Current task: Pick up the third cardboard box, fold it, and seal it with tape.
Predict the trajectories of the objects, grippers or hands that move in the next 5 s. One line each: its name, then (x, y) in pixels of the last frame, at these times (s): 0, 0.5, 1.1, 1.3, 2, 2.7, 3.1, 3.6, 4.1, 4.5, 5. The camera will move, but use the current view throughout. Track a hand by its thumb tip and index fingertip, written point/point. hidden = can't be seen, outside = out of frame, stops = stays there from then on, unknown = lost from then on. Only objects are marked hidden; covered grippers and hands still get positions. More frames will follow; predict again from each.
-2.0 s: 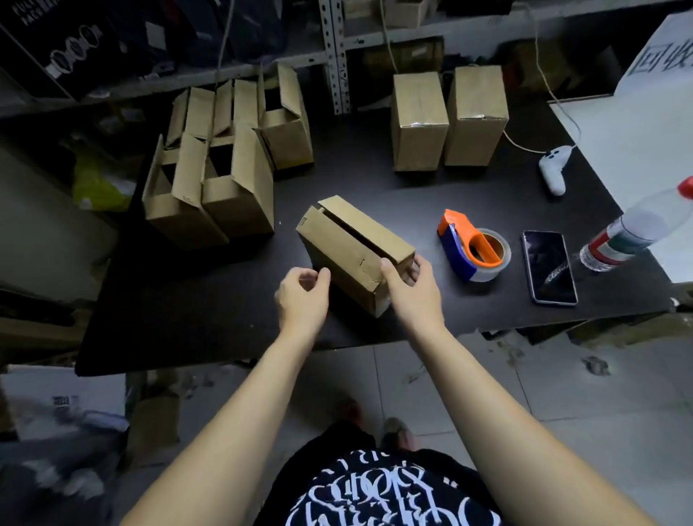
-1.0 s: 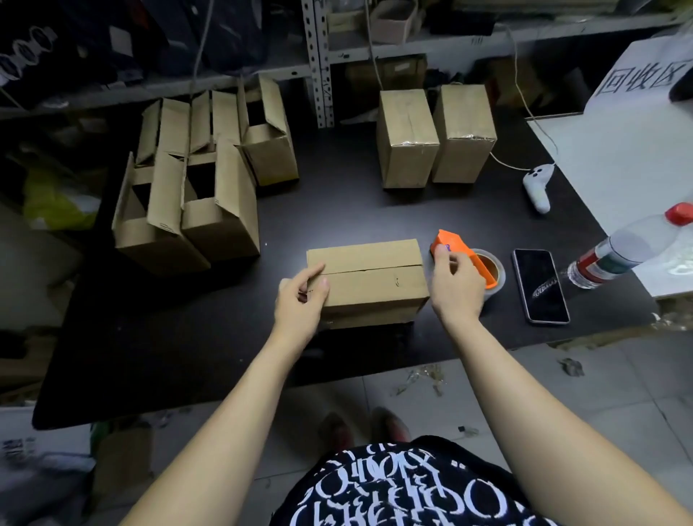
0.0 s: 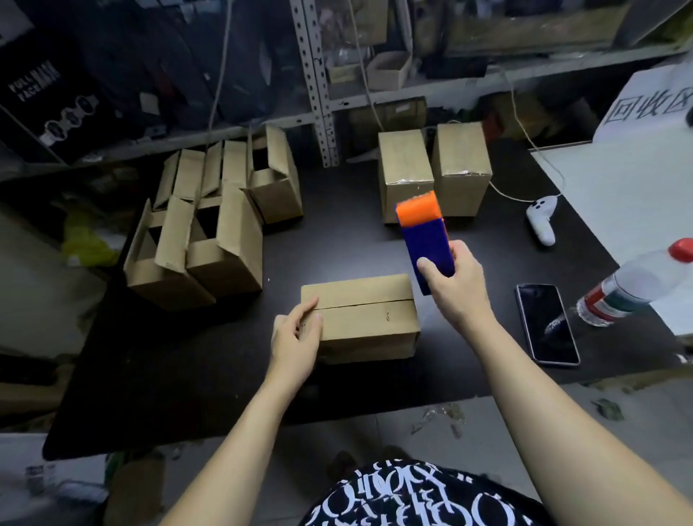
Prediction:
cardboard box: (361, 317) (353, 329) stops
orange and blue tape dispenser: (427, 241) (359, 262) (362, 267) (374, 268) (408, 280) (379, 276) (377, 286) (374, 293) stops
left hand: (317, 313)/(318, 295) (303, 215)/(317, 213) (324, 225)/(327, 225) (308, 218)/(311, 216) (319, 312)/(304, 267) (327, 324)/(300, 278) (328, 325)/(296, 279) (263, 302)/(268, 299) (279, 312)/(283, 312) (301, 318)/(303, 324) (299, 309)/(302, 298)
right hand: (418, 260)/(431, 258) (355, 305)/(372, 266) (362, 308)/(377, 263) (374, 310)/(388, 273) (413, 319)/(427, 288) (388, 310)/(401, 283) (383, 308)/(401, 273) (370, 318)/(399, 284) (361, 302)/(394, 283) (360, 301)/(393, 283) (362, 297)/(395, 282)

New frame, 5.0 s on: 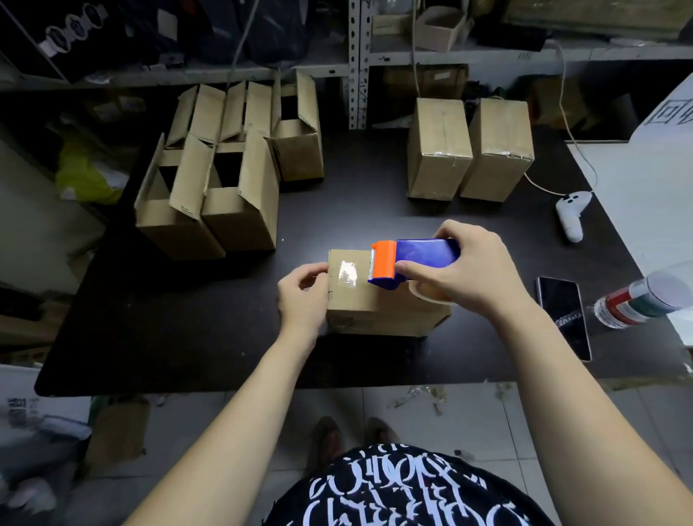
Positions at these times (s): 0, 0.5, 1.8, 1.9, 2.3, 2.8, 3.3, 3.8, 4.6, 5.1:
cardboard box: (383, 298) (385, 293) (393, 288) (394, 287) (400, 284) (418, 278) (414, 278) stops
orange and blue tape dispenser: (414, 264) (418, 264) (447, 263) (463, 266) (500, 295) (500, 309) (498, 323) (498, 324) (490, 302) (490, 309)
left hand: (322, 274)/(326, 263) (341, 285)/(328, 251) (356, 256)/(338, 255) (356, 256)/(341, 256) (354, 253)/(343, 255) (403, 243)/(368, 256) (402, 243)/(366, 250) (403, 242)/(370, 246) (415, 257)/(361, 238) (417, 257)/(364, 242)
right hand: (401, 268)/(436, 258) (415, 261)/(424, 251) (442, 252)/(444, 243) (460, 258)/(461, 250) (508, 295)/(503, 286) (504, 313)/(516, 315) (504, 329)/(513, 340) (504, 328)/(511, 339) (478, 299)/(502, 299) (478, 297)/(503, 310)

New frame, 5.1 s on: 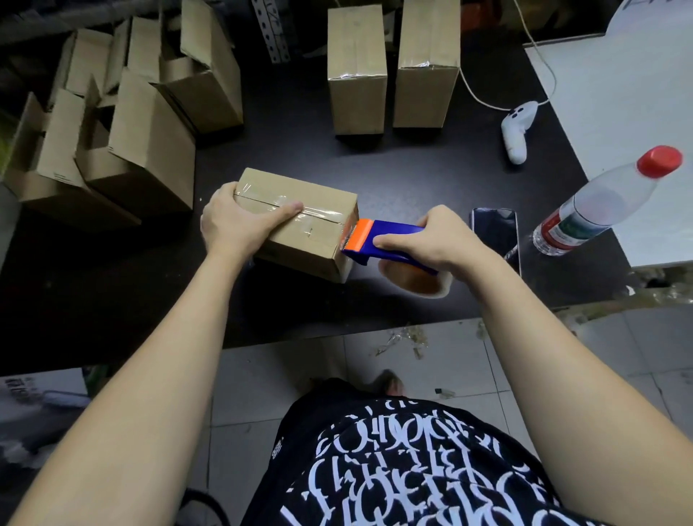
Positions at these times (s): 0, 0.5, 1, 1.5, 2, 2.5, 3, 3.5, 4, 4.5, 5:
cardboard box: (299, 224) (298, 223) (297, 209) (299, 205) (302, 212) stops
orange and blue tape dispenser: (392, 248) (390, 248) (402, 215) (393, 191) (332, 210) (277, 228) (260, 231) (335, 257) (339, 254) (365, 240) (383, 256)
strip of clear tape: hidden hidden hidden hidden hidden hidden hidden (276, 195) (292, 175) (314, 183) (276, 187)
left hand: (302, 199)/(257, 190) (299, 195)/(254, 188) (252, 178)/(239, 190) (266, 198)/(244, 193) (287, 197)/(274, 187) (292, 189)/(300, 188) (281, 182)/(287, 180) (239, 152)/(247, 156) (245, 126)/(247, 127) (291, 159)/(290, 162) (277, 167)/(263, 161)
right hand: (373, 236)/(411, 248) (378, 247)/(411, 257) (406, 208)/(427, 239) (400, 200)/(405, 216) (358, 253)/(377, 230) (328, 269)/(350, 244) (309, 262)/(337, 246) (350, 276)/(381, 277) (355, 270)/(378, 272) (375, 245)/(403, 278) (378, 262)/(405, 272)

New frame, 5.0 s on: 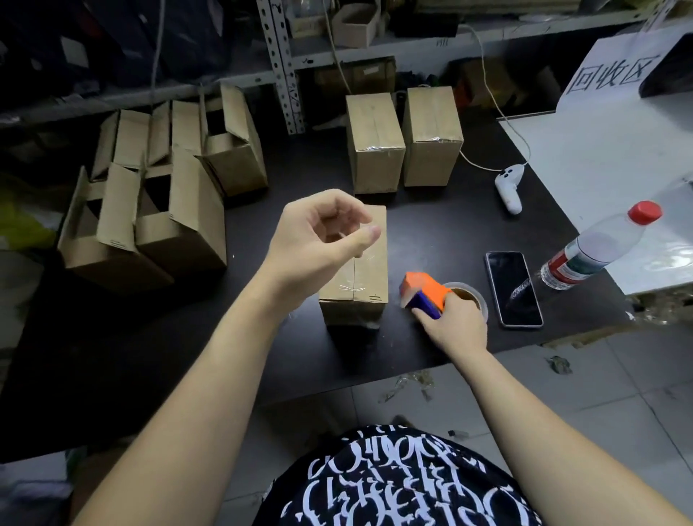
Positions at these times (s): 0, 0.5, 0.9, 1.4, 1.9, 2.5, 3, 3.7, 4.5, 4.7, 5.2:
strip of clear tape: (377, 247) (335, 241) (314, 236) (312, 254) (345, 267) (360, 292) (357, 296) (354, 298) (353, 300) (357, 302) (361, 297)
left hand: (377, 231)/(367, 227) (335, 215)/(329, 224) (312, 205)/(309, 215) (318, 218)/(307, 238) (303, 239)/(303, 242) (306, 272)/(307, 279) (304, 280)/(304, 285) (311, 289)/(311, 296) (315, 303)/(321, 286) (324, 306)/(331, 295) (330, 301)/(335, 296)
right hand: (417, 305)/(443, 313) (358, 266)/(344, 246) (362, 257)/(362, 260) (334, 262)/(343, 251) (381, 295)/(393, 299) (411, 292)/(416, 308) (408, 292)/(411, 304) (398, 299)/(401, 310) (390, 311)/(392, 298) (387, 311)/(391, 294) (391, 302)/(391, 302)

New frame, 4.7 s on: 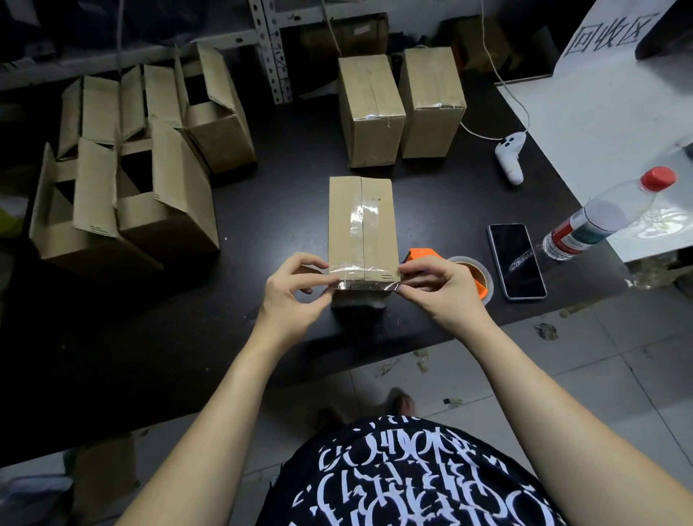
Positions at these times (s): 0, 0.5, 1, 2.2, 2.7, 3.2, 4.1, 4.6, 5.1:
cardboard box: (363, 240) (364, 237) (359, 237) (340, 229) (334, 231) (328, 235) (315, 249) (328, 243) (355, 249)
strip of clear tape: (365, 282) (369, 276) (366, 277) (396, 224) (391, 208) (376, 196) (312, 191) (317, 186) (321, 174)
left hand: (331, 288)/(338, 276) (337, 283)/(342, 277) (340, 284)/(337, 283) (308, 227)/(286, 220) (309, 243)/(283, 202) (268, 261)/(279, 230) (323, 299)/(313, 269) (324, 291)/(313, 263) (344, 276)/(326, 251)
right hand: (397, 290)/(399, 272) (401, 281)/(401, 281) (392, 281)/(396, 275) (389, 253)/(402, 236) (392, 221)/(395, 206) (393, 219)/(413, 219) (330, 293)/(355, 239) (361, 286)/(371, 239) (428, 290)/(448, 285)

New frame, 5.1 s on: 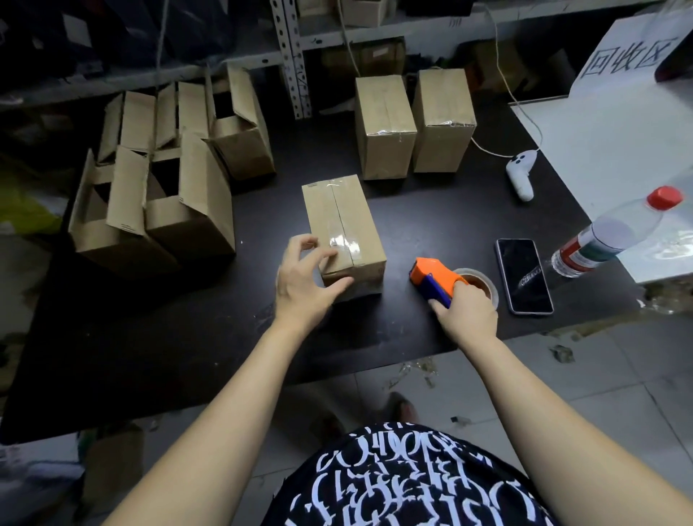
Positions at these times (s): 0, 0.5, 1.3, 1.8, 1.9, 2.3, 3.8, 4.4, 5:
orange and blue tape dispenser: (447, 285) (423, 224) (432, 236) (443, 273) (442, 268) (459, 267) (452, 298) stops
strip of clear tape: hidden hidden (403, 180) (417, 204) (428, 205) (449, 185) (359, 256) (335, 256) (334, 259)
left hand: (349, 280)/(334, 256) (372, 192)/(380, 178) (396, 154)/(400, 153) (398, 157)/(402, 154) (411, 170)/(415, 167) (421, 177)/(426, 177) (306, 251)/(303, 244) (327, 255)/(332, 254) (307, 243)/(313, 237)
right hand: (432, 299)/(452, 296) (414, 247)/(433, 244) (417, 252)/(439, 252) (430, 282)/(445, 290) (429, 275)/(441, 288) (450, 249)/(456, 280) (404, 256)/(404, 258) (357, 265)/(334, 242) (356, 272)/(353, 274)

